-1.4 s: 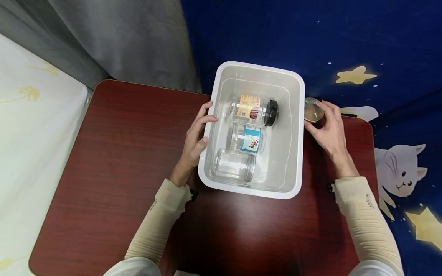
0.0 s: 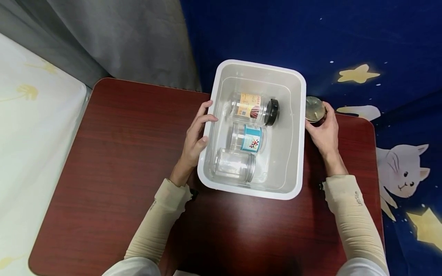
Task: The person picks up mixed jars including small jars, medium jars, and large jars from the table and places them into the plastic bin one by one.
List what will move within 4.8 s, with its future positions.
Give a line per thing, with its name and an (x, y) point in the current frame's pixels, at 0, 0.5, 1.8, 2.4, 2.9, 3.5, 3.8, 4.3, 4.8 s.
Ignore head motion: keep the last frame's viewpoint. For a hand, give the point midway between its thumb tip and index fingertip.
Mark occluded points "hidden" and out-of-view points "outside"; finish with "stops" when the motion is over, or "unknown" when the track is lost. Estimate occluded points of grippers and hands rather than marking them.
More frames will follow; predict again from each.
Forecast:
clear jar with gold lid: (315, 112) (315, 111) (319, 119) (322, 120) (330, 117) (334, 114) (334, 111) (330, 107) (323, 100)
right hand: (309, 110) (308, 110) (315, 112) (320, 112) (328, 107) (333, 104) (333, 102) (327, 98) (317, 93)

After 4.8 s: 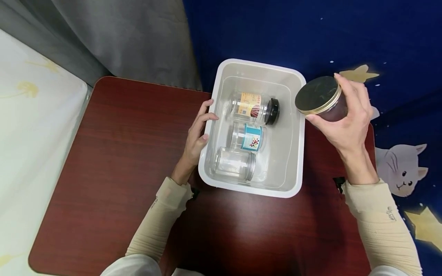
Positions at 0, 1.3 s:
clear jar with gold lid: (323, 100) (287, 94)
right hand: (317, 93) (281, 93)

